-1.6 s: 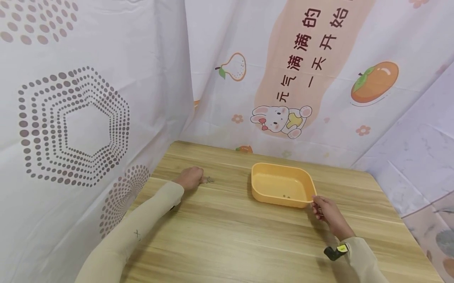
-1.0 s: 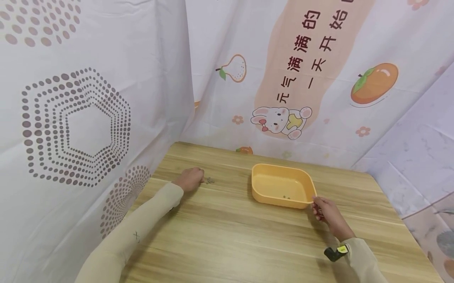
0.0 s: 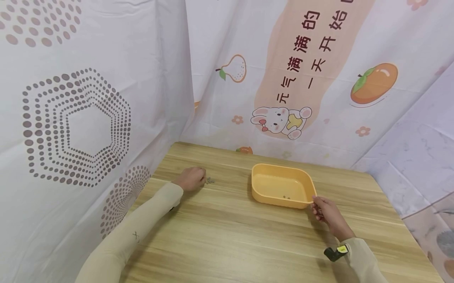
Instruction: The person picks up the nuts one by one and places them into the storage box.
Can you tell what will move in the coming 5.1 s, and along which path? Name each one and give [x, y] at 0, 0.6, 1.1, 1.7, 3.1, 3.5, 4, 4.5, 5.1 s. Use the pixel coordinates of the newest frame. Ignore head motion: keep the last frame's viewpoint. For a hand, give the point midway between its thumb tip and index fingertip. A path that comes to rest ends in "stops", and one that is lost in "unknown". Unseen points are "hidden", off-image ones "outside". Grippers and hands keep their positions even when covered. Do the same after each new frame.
small metal nut: [205, 180] [208, 180] [211, 179] [215, 179] [228, 178] [232, 177] [238, 178] [243, 178] [247, 177]
left hand: [201, 181] [204, 180] [208, 181] [211, 180] [225, 178] [229, 178] [236, 179] [241, 180] [245, 179]

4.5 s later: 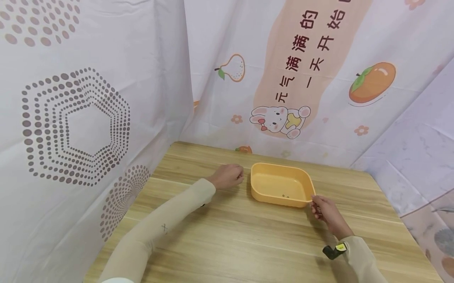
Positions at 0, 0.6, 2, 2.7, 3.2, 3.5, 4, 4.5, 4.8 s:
left hand: [240, 179] [244, 178] [249, 182] [251, 183] [247, 183] [238, 183] [223, 185] [215, 187] [212, 186]

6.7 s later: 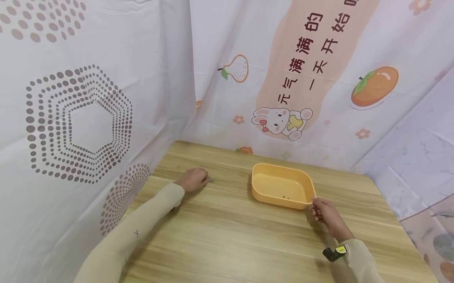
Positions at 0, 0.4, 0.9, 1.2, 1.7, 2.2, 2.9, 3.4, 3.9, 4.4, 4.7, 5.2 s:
small metal nut: hidden [208, 178] [207, 178] [207, 178] [209, 177] [210, 178] [216, 177] [220, 177] [226, 176] [230, 176] [235, 176] [239, 176]
left hand: [204, 183] [204, 182] [203, 181] [202, 181] [204, 181] [208, 181] [212, 180] [216, 179] [222, 178] [227, 178] [231, 178] [236, 179]

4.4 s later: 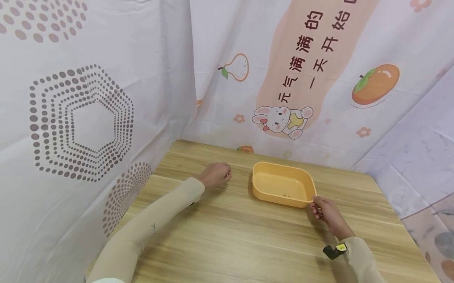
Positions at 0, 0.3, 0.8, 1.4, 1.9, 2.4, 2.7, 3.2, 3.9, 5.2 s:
small metal nut: [231, 175] [235, 175] [239, 175] [244, 175] hidden hidden hidden hidden hidden hidden
left hand: [227, 177] [232, 177] [236, 178] [241, 178] [247, 178] [250, 179] [251, 180] [252, 181] [250, 180] [215, 183]

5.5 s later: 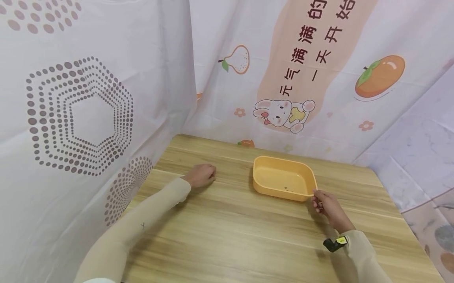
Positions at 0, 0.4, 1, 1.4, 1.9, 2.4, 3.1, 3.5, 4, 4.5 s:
left hand: [212, 179] [208, 178] [208, 177] [208, 177] [206, 176] [208, 174] [205, 175] [206, 175] [204, 174] [207, 170]

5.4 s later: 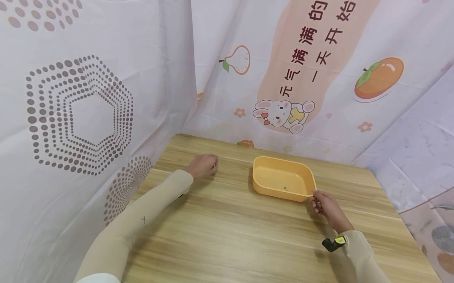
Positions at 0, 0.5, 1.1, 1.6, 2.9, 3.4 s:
small metal nut: [216, 167] [221, 166] [226, 167] [231, 168] [243, 168] [248, 169]
left hand: [214, 167] [218, 168] [223, 168] [228, 169] [239, 171] [244, 171]

